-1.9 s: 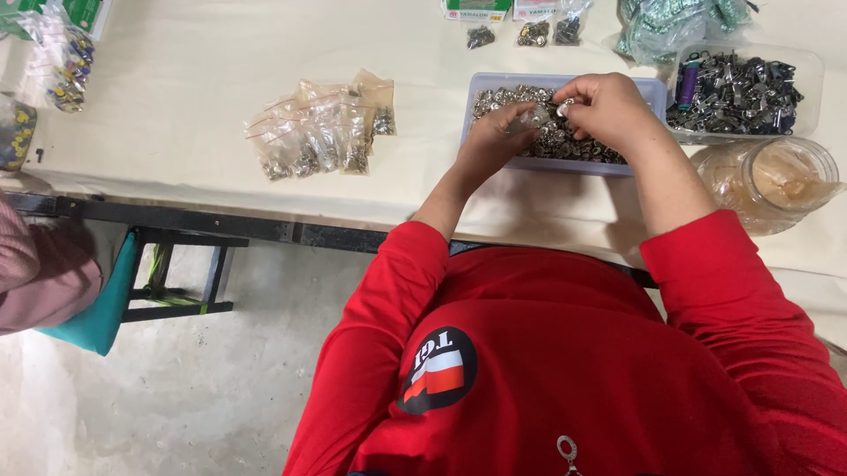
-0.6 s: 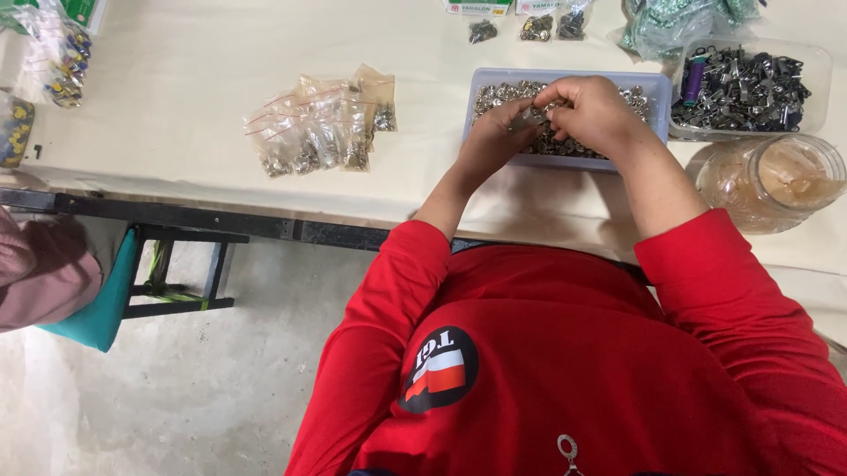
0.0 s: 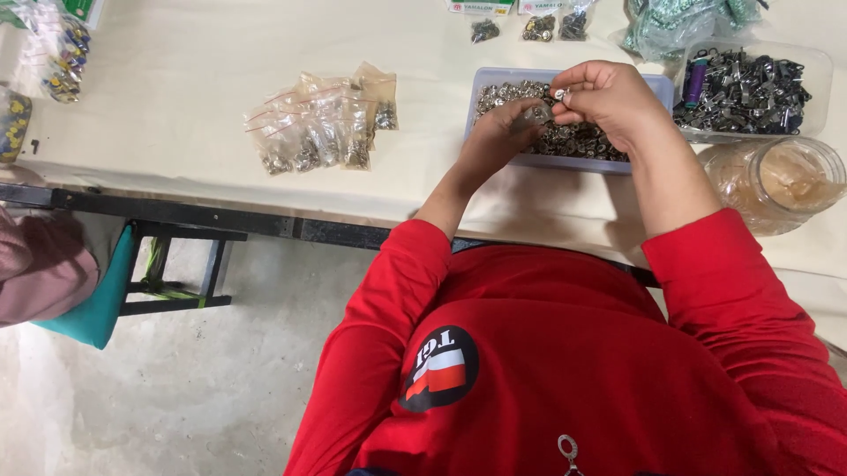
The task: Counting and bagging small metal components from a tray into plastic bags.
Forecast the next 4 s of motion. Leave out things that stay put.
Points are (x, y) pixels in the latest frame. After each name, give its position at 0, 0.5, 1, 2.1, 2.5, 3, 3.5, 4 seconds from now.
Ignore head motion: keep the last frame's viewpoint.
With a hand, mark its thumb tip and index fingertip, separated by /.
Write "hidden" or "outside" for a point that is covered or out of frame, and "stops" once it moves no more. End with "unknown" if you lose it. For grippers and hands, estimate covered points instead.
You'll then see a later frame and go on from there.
right hand: (565, 99)/(554, 87) (556, 107)/(543, 99) (556, 104)/(542, 97) (568, 118)/(558, 115) (556, 140)/(554, 132) (544, 111)/(539, 104) (553, 108)/(534, 106) (562, 141)/(560, 127)

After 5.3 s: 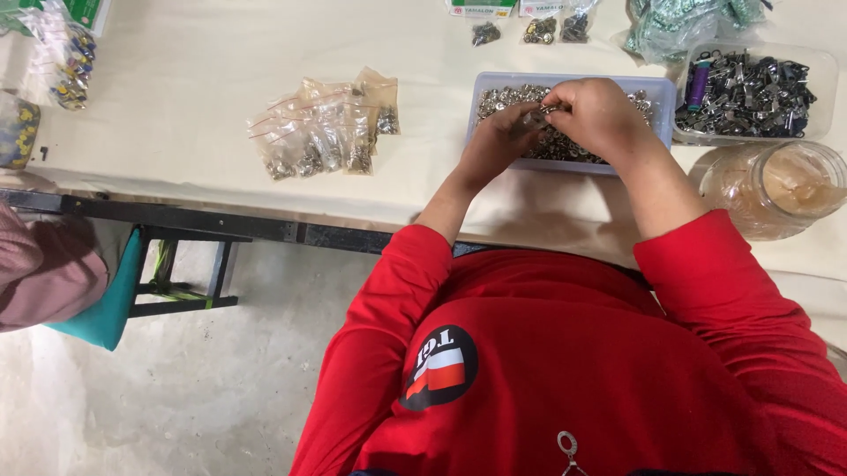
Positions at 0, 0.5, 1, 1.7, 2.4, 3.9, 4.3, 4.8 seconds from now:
small clear zip bag of metal parts: (532, 119) (533, 119) (535, 120) (536, 121) (535, 120) (547, 102) (550, 117) (530, 156)
left hand: (541, 137)/(542, 107) (541, 135)/(545, 109) (542, 135)/(545, 109) (540, 136)/(541, 109) (539, 136)/(546, 110) (539, 115)/(554, 86) (560, 146)/(571, 131) (525, 153)/(562, 155)
right hand: (552, 116)/(546, 111) (550, 109)/(543, 104) (556, 103)/(545, 100) (586, 106)/(576, 103) (557, 113)/(539, 103) (567, 96)/(564, 96) (569, 98)/(562, 103) (549, 132)/(540, 134)

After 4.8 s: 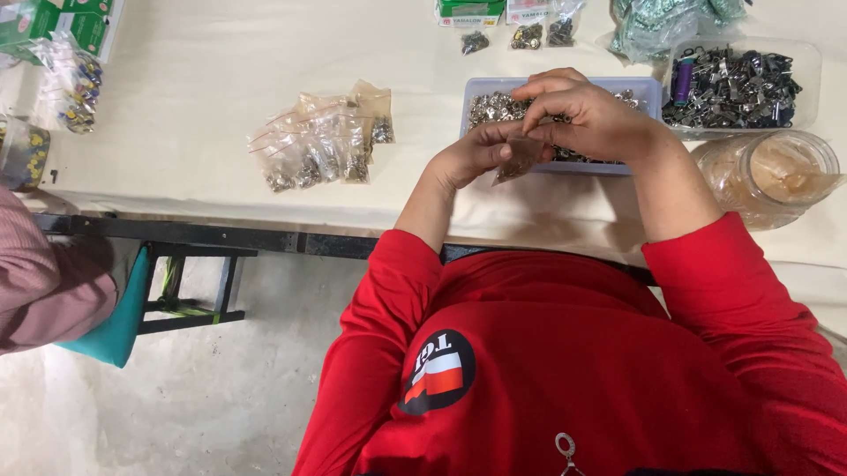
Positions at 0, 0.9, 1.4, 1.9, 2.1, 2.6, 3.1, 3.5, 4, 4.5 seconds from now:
small clear zip bag of metal parts: (517, 156) (509, 113) (516, 120) (521, 124) (518, 124) (517, 123) (519, 122) (524, 120) (513, 146) (356, 166)
left hand: (511, 153)/(549, 153) (523, 124)/(518, 101) (530, 130)/(527, 108) (531, 140)/(532, 116) (531, 138)/(531, 115) (530, 139)/(530, 116) (526, 133)/(531, 113) (528, 143)/(537, 128) (526, 173)/(523, 171) (374, 183)/(375, 169)
right hand: (536, 132)/(526, 134) (554, 140)/(552, 132) (556, 140)/(551, 131) (547, 110)/(545, 104) (539, 114)/(535, 110) (539, 117)/(527, 104) (553, 119)/(529, 113) (533, 111)/(535, 113) (528, 137)/(514, 110) (562, 171)/(553, 130)

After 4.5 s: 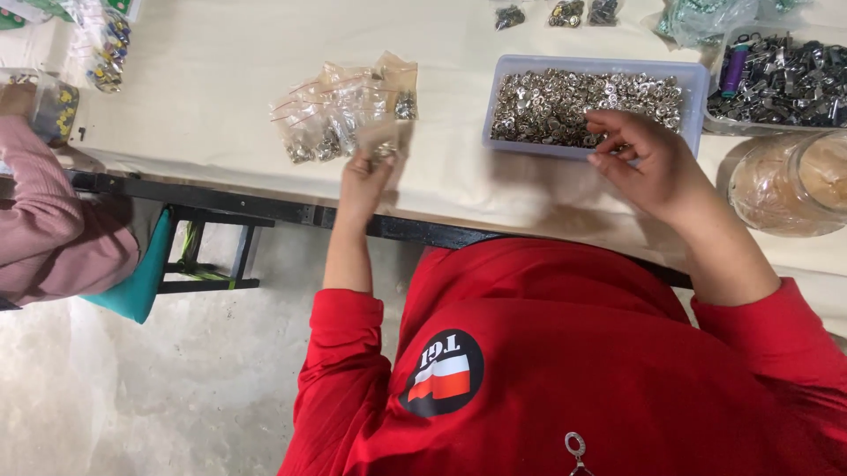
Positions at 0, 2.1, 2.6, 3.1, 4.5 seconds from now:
small clear zip bag: hidden hidden (594, 190) (585, 180) (552, 214)
left hand: (396, 161)/(398, 147) (419, 104)/(378, 71) (584, 190)/(589, 183) (574, 181)/(569, 175) (552, 228)/(572, 207)
right hand: (595, 161)/(590, 117) (781, 145)/(776, 138) (602, 205)/(601, 186) (600, 193)/(595, 174) (564, 219)/(555, 222)

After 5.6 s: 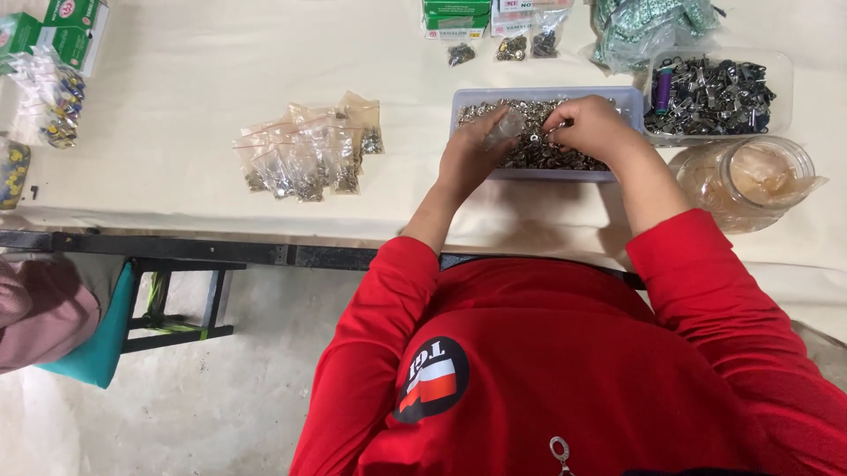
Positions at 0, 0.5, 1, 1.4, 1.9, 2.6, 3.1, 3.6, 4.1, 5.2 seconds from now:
right hand: (551, 138)/(543, 133) (552, 120)/(551, 113) (524, 118)/(518, 112) (533, 120)/(522, 111) (537, 114)/(526, 106) (532, 124)/(513, 113) (535, 120)/(511, 116) (532, 121)/(513, 115) (546, 158)/(542, 140) (535, 117)/(524, 110)

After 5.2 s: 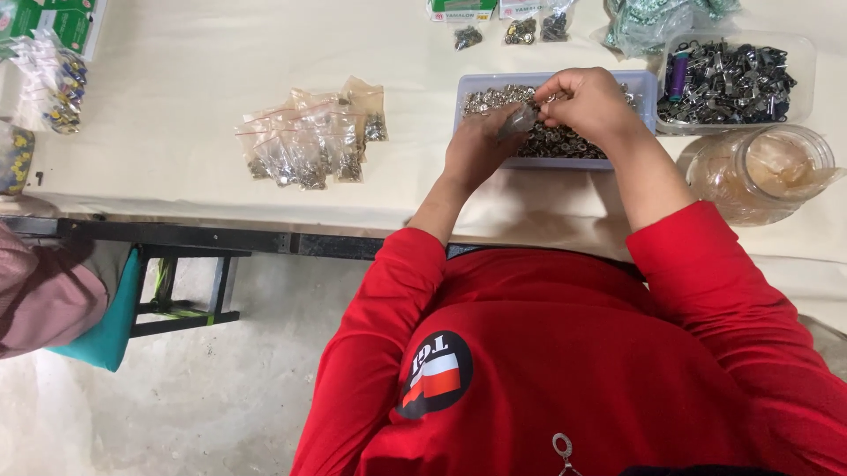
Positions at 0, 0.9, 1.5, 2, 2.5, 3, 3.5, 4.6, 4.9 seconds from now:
right hand: (545, 106)/(534, 99) (544, 113)/(526, 105) (578, 117)/(574, 113) (567, 113)/(560, 101) (546, 121)/(530, 110) (537, 117)/(526, 108) (540, 119)/(524, 109) (551, 114)/(531, 105) (540, 114)/(520, 110)

